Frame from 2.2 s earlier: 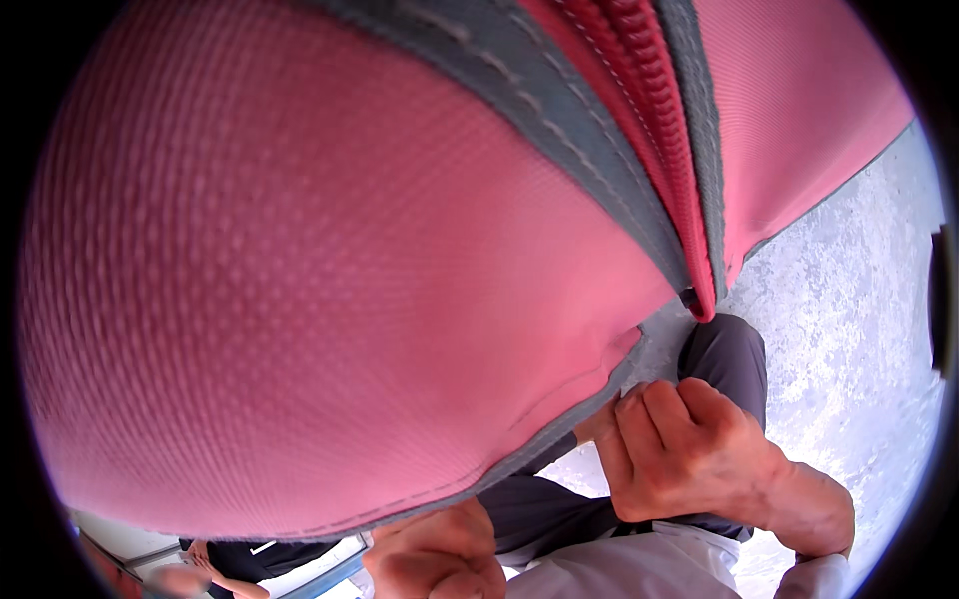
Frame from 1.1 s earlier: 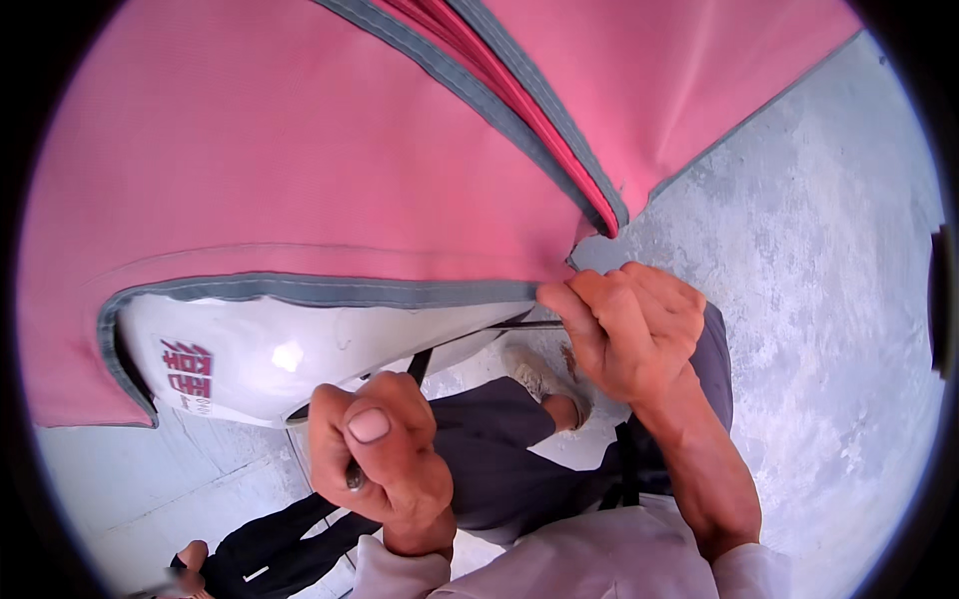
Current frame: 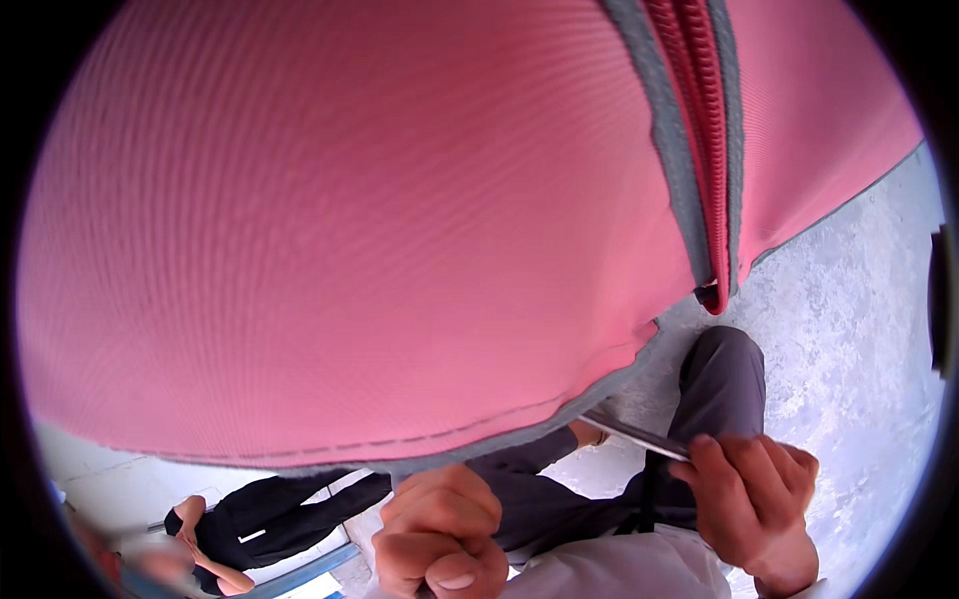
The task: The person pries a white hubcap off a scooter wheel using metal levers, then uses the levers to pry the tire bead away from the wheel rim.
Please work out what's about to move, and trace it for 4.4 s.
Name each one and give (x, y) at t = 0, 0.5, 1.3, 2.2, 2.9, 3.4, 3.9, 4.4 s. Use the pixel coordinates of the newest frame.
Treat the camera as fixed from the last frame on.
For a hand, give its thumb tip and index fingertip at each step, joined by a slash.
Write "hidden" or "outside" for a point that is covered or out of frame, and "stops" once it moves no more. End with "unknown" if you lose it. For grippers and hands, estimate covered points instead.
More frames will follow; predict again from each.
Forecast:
metal tire lever: (641, 437) (598, 416) hidden (508, 372) (608, 384) (585, 362) (551, 385) (559, 382)
metal tire lever: hidden (464, 425) (423, 409) (373, 419) (350, 419) (342, 402) (426, 418) (467, 385)
left hand: (476, 570)/(464, 566) (551, 525)/(507, 527) (523, 507)/(478, 510) (461, 475)/(442, 475) (257, 448)/(292, 449) (229, 418)/(273, 439) (368, 510)/(338, 512) (405, 424)/(406, 427)
right hand: (680, 467)/(708, 442) (663, 456)/(680, 434) unknown

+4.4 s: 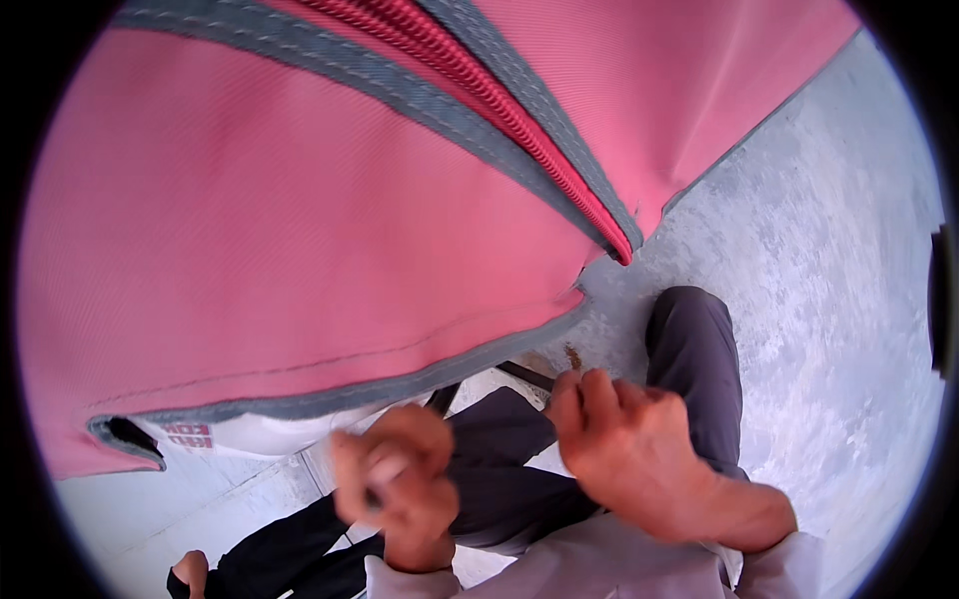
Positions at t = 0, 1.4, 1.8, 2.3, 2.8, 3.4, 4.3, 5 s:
metal tire lever: (533, 377) (573, 345) (586, 373) (583, 343) (589, 341) (591, 349) (597, 324) (567, 311)
metal tire lever: (441, 401) hidden (448, 439) (442, 447) hidden hidden (438, 440) (469, 423)
left hand: (390, 453)/(394, 455) (447, 403)/(461, 363) (427, 413)/(445, 408) (421, 417)/(442, 416) (423, 416)/(445, 412) (427, 416)/(449, 408) (418, 414)/(440, 411) (393, 417)/(385, 411)
right hand: (595, 418)/(598, 396) (613, 371)/(606, 349) (632, 391)/(625, 366) (615, 356)/(622, 339) (616, 349)/(622, 334) (617, 356)/(623, 341) (612, 282)/(648, 311) (608, 322)/(633, 310)

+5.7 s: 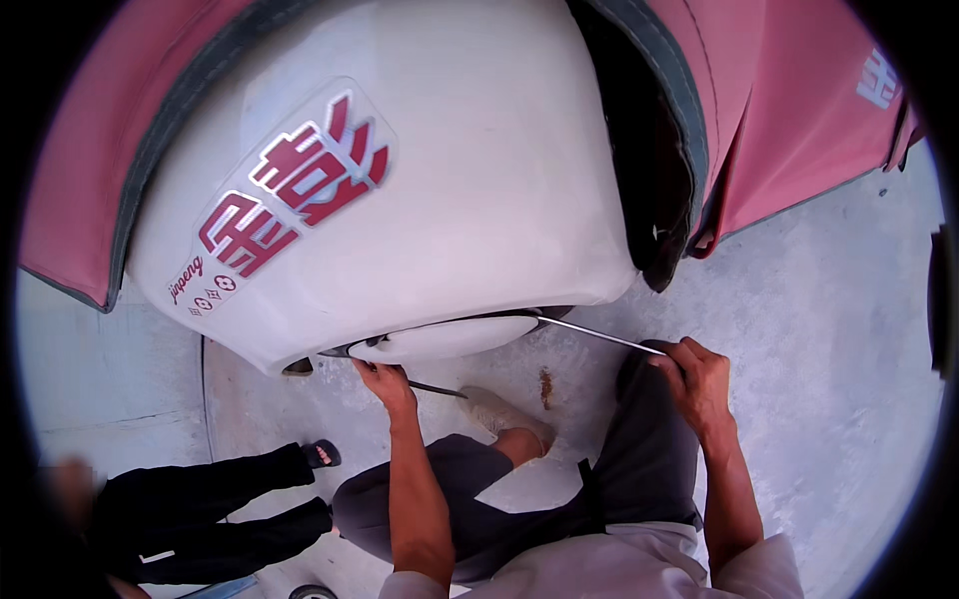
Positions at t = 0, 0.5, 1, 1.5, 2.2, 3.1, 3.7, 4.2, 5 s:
metal tire lever: (607, 337) (559, 352) (510, 395) (515, 389) (518, 384) (598, 341) (556, 356) (587, 338) hidden
metal tire lever: (427, 388) (520, 427) (316, 454) (325, 438) (358, 427) (435, 374) (431, 384) (456, 382) (492, 322)
left hand: (369, 349)/(364, 344) (472, 380)/(486, 386) unknown
right hand: (651, 361)/(662, 355) (656, 419)/(644, 379) (594, 473)/(593, 440) (552, 465)/(602, 434) (583, 455)/(607, 425) (691, 384)/(677, 328) (575, 394)/(619, 366) (649, 379)/(640, 328) (645, 386)/(645, 367)

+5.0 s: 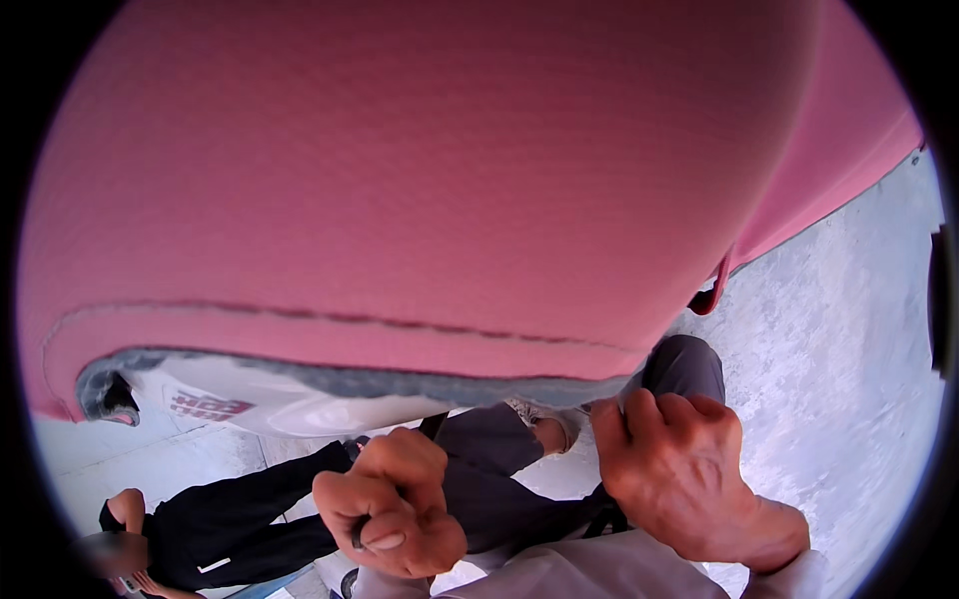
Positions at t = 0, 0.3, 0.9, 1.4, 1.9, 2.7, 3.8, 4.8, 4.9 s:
metal tire lever: hidden hidden hidden hidden hidden (625, 402) (630, 400) (603, 382) (603, 382)
metal tire lever: (430, 427) (413, 572) (401, 576) outside hidden hidden (486, 442) (422, 413) (417, 413)
left hand: (421, 520)/(381, 499) (474, 550)/(439, 521) (523, 521)/(463, 516) (541, 541)/(484, 544) (539, 526)/(492, 545) (545, 527)/(514, 542) (541, 530)/(520, 538) (408, 570)/(376, 543) (391, 584)/(366, 551)
right hand: (628, 443)/(627, 428) (634, 452)/(629, 407) (644, 443)/(637, 396) (641, 446)/(638, 414) (639, 443)/(641, 421) (662, 413)/(655, 379) (715, 379)/(722, 312) (599, 381)/(640, 349) (601, 384)/(641, 353)

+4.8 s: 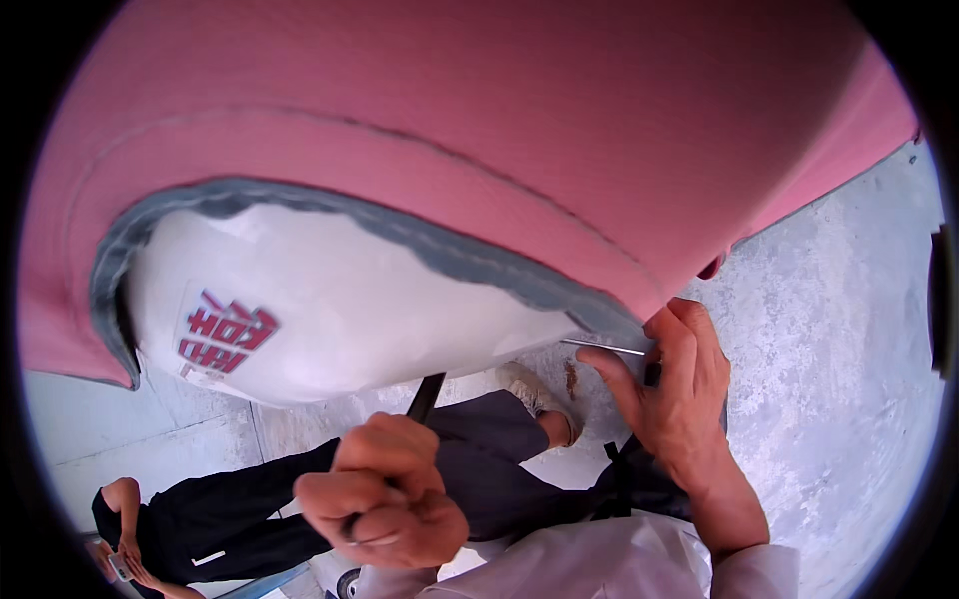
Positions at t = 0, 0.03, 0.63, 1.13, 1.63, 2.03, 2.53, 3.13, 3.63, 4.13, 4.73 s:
metal tire lever: (611, 347) (610, 348) (546, 434) (610, 398) (620, 425) (634, 410) (609, 372) (577, 376) (609, 367) (616, 387) (592, 355)
metal tire lever: (424, 401) (419, 401) (525, 359) stops
scooter wheel with black tire and white hubcap: hidden hidden (405, 405) (481, 306) (473, 290) (462, 347) stops
left hand: (415, 526)/(380, 503) (396, 542)/(368, 512) (410, 477)/(409, 437) (388, 336)/(364, 319) (440, 331)/(444, 320) (452, 390)/(450, 368) (459, 376)/(448, 337) (431, 373)/(436, 354) (431, 383)/(439, 359) (423, 391)/(433, 379) (398, 406)/(422, 401)
right hand: (607, 349)/(646, 310) (608, 353)/(647, 315) (567, 465)/(573, 450) (616, 445)/(614, 438) (626, 464)/(615, 437) (657, 483)/(647, 471) (667, 425)/(666, 406) (633, 446)/(623, 413) (681, 426)/(660, 380) (687, 443)/(671, 404) (676, 396)/(642, 336)

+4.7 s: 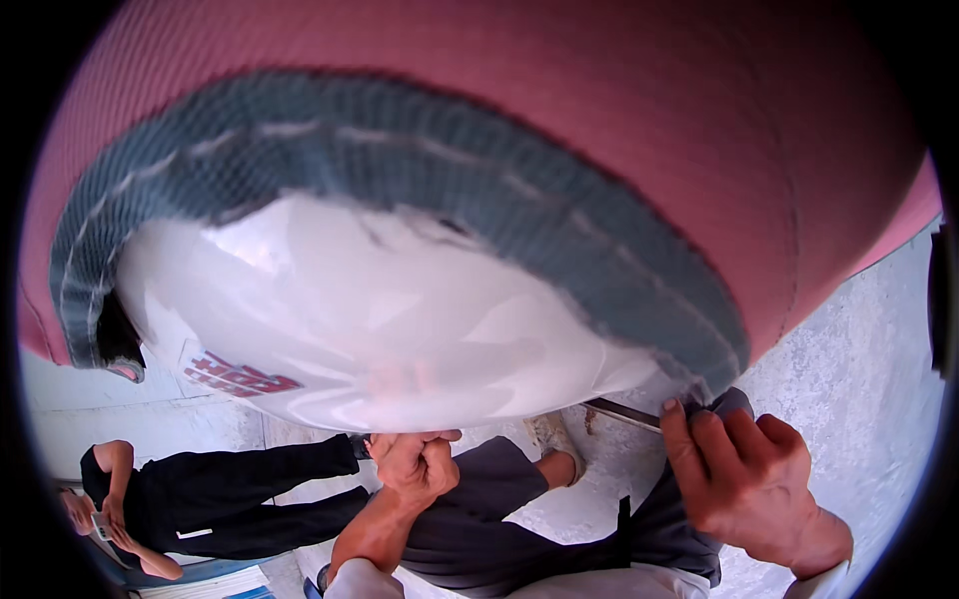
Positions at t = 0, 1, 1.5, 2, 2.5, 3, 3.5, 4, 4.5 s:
metal tire lever: (629, 415) (620, 399) (607, 387) (611, 376) (597, 413) (552, 438) (611, 411) (572, 404) (595, 404)
scooter wheel with black tire and white hubcap: (493, 378) (493, 378) (493, 378) (491, 351) (492, 365) (480, 383) (486, 388) (500, 401) (500, 401)
left hand: (420, 433)/(446, 432) (426, 431)/(449, 429) (438, 403)/(450, 401) (406, 385)/(382, 360) (406, 368)/(392, 351) (435, 387)/(439, 379) (495, 435)/(484, 388) (475, 424)/(480, 389) (463, 417)/(479, 391)
right hand: (703, 464)/(684, 404) (654, 378)/(691, 391) (647, 361)/(691, 384) (672, 399)/(689, 395) (670, 455)/(667, 417) (642, 498)/(633, 453) (667, 448)/(678, 409) (651, 463)/(650, 431) (664, 443)/(667, 431)

